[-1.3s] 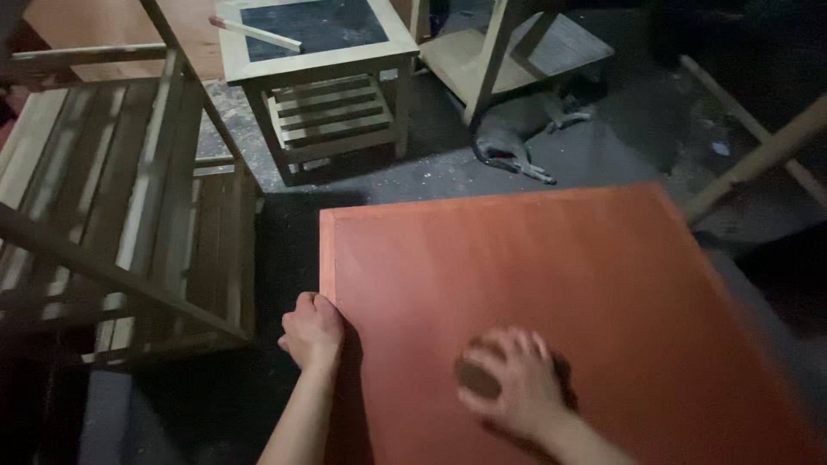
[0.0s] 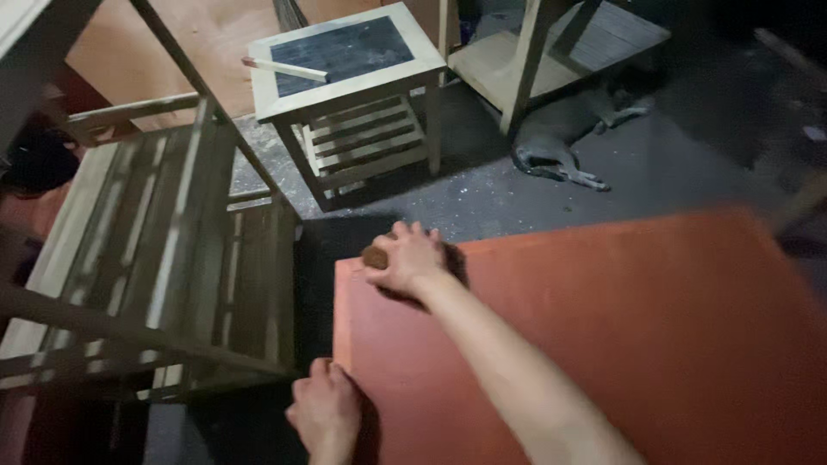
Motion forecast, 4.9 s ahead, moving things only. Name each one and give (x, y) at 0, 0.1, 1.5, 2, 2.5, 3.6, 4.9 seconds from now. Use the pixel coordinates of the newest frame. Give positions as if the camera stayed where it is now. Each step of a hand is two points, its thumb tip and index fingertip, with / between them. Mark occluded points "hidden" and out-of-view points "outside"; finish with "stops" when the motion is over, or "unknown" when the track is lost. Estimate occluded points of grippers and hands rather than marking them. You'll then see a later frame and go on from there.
brown wadded rag: (403, 261) (428, 256) (529, 249) (390, 287) (406, 402) outside outside
wooden table with orange top: (594, 387) (594, 387) (594, 387) (594, 387) (594, 387) (594, 387) (612, 275)
left hand: (332, 364)/(327, 367) (328, 367)/(322, 370) (338, 347)/(348, 342) (264, 386)/(282, 371) (303, 381)/(316, 369) outside (340, 386)/(390, 362)
right hand: (370, 275)/(379, 249) (391, 271)/(403, 245) (477, 232)/(498, 217) (344, 297)/(359, 268) (356, 414)/(373, 375) outside outside

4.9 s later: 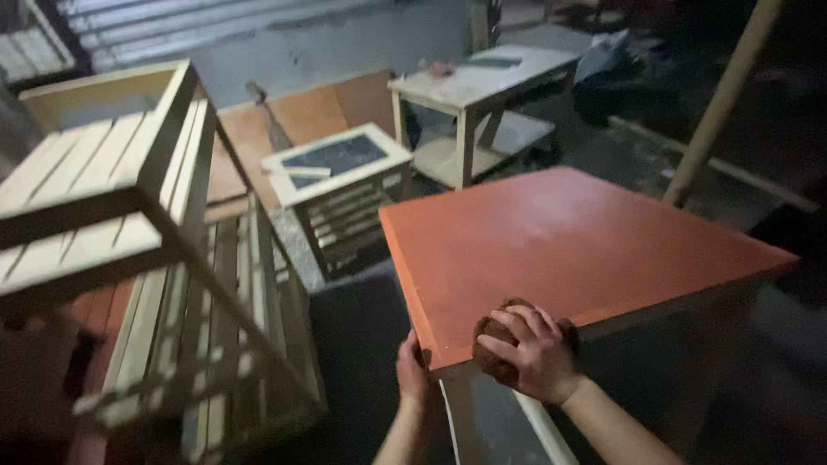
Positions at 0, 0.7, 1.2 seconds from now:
brown wadded rag: (517, 346) (457, 219) (431, 187)
wooden table with orange top: (549, 252) (517, 203) (506, 190)
left hand: (406, 322)/(431, 314) (390, 244)/(389, 238) (381, 216)/(381, 223)
right hand: (494, 367)/(482, 338) (441, 246)/(430, 216) (408, 207)/(408, 183)

